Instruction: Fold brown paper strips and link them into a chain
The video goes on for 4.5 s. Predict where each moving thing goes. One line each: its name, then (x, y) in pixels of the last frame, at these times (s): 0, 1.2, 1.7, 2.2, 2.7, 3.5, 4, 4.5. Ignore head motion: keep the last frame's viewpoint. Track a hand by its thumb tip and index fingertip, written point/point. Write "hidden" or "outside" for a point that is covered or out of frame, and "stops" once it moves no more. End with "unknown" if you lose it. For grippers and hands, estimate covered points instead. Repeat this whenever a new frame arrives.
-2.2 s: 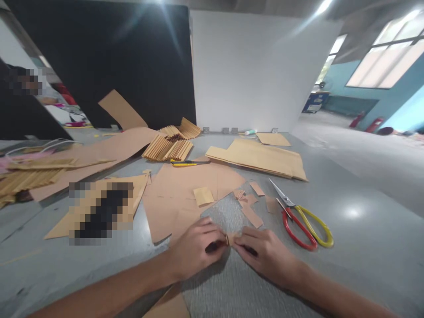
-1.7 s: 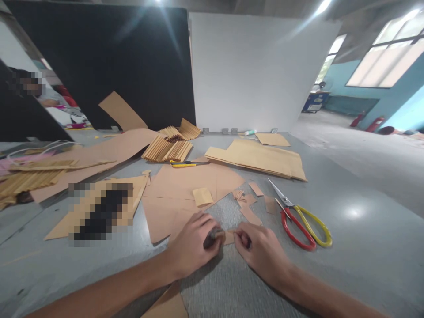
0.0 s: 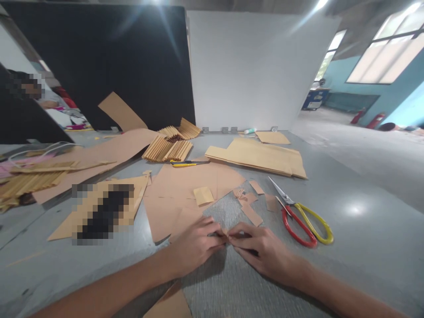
left hand: (224, 245)/(229, 248) (225, 246)/(231, 245) (226, 236)/(230, 240) (229, 234)/(233, 239) (239, 231)/(240, 234) (235, 231)/(235, 229) (232, 229)/(232, 235) (232, 230)/(232, 227)
right hand: (237, 247)/(226, 250) (242, 253)/(246, 266) (238, 243)/(230, 243) (239, 242)/(231, 240) (237, 230)/(236, 232) (239, 228)/(241, 239) stops

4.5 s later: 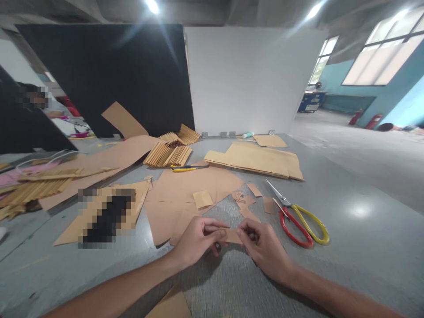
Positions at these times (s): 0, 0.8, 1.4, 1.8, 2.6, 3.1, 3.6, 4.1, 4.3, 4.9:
small folded brown paper strip: (231, 236) (232, 240) (229, 253) (227, 253) (228, 251) (231, 249) (233, 247) (236, 240) (234, 234) (232, 237)
left hand: (230, 231)/(230, 229) (231, 237)/(227, 239) (228, 255)/(217, 265) (228, 252)/(223, 259) (226, 249)/(225, 261) (225, 250)/(231, 246) (222, 262)/(229, 261) (238, 237)/(237, 240) (232, 232)/(232, 237) (233, 238)/(233, 240)
right hand: (237, 231)/(240, 242) (237, 235)/(241, 246) (235, 246)/(240, 256) (234, 248)/(239, 257) (238, 249)/(234, 256) (248, 270)/(237, 259) (254, 268)/(240, 258) (254, 257)/(239, 250) (248, 233)/(240, 220) (231, 240)/(236, 251)

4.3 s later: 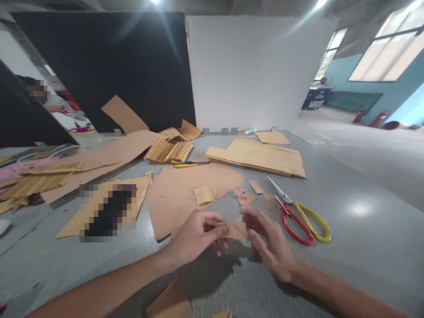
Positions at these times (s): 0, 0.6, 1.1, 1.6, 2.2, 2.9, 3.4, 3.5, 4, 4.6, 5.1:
left hand: (234, 228)/(233, 233) (235, 234)/(234, 236) (234, 234)/(233, 235) (238, 236)/(237, 244) (238, 232)/(233, 245) (233, 229)/(232, 240) (233, 231)/(235, 243) (233, 231)/(235, 243) (233, 230)/(229, 235) (225, 230)/(221, 232) (224, 225)/(222, 229)
right hand: (249, 230)/(242, 217) (232, 236)/(237, 247) (231, 238)/(237, 246) (229, 237)/(237, 247) (230, 242)/(235, 253) (237, 226)/(241, 231) (235, 230)/(238, 242) (236, 232)/(237, 242) (239, 237)/(239, 248) (243, 233)/(243, 242) (245, 226)/(246, 235)

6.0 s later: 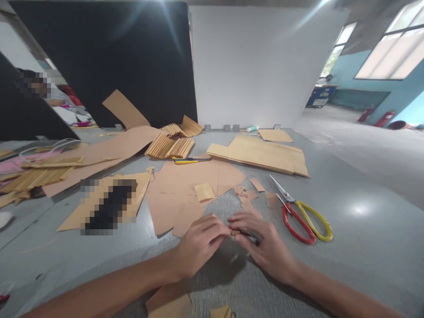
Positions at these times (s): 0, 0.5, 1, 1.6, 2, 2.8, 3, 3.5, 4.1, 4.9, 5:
left hand: (227, 234)/(231, 239) (221, 236)/(232, 238) (235, 240)/(235, 244) (235, 240)/(235, 239) (232, 243)/(242, 240) (233, 234)/(237, 236) (227, 223)/(228, 230) (230, 226)/(230, 227) (232, 227)/(228, 235) (231, 235)/(228, 242) (233, 239)/(232, 244)
right hand: (235, 235)/(229, 232) (237, 234)/(235, 237) (241, 237)/(239, 242) (240, 234)/(239, 241) (240, 231)/(238, 239) (236, 236)/(231, 242) (238, 227)/(236, 223) (240, 224)/(241, 234) (239, 226)/(244, 237) (242, 229)/(242, 237) (242, 228)/(241, 236)

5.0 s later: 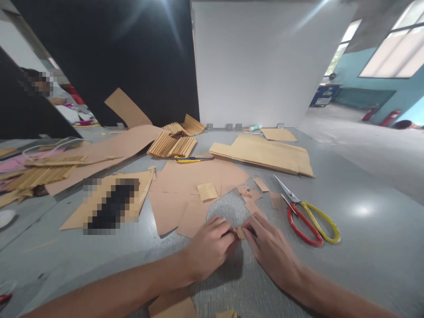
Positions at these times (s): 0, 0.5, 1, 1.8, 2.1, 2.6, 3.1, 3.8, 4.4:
left hand: (238, 240)/(236, 245) (235, 242)/(241, 248) (235, 243)/(240, 247) (233, 245)/(238, 249) stops
right hand: (247, 229)/(245, 237) (246, 241)/(243, 251) (242, 245)/(236, 249) (243, 238)/(242, 247) (243, 239)/(239, 248) (249, 229)/(245, 234) (247, 235)/(243, 241) (243, 244)/(239, 254) (244, 243)/(239, 249)

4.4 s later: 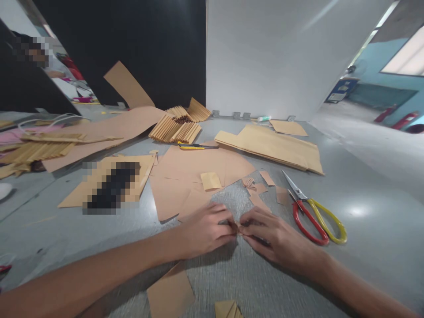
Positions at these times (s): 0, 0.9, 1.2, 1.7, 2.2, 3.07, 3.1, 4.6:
right hand: (247, 235)/(241, 241) (252, 223)/(246, 227) (249, 223)/(245, 227) (247, 230)/(244, 238) (246, 232)/(241, 236) (246, 237)/(236, 240) (246, 236)/(236, 240) (244, 236)/(244, 240)

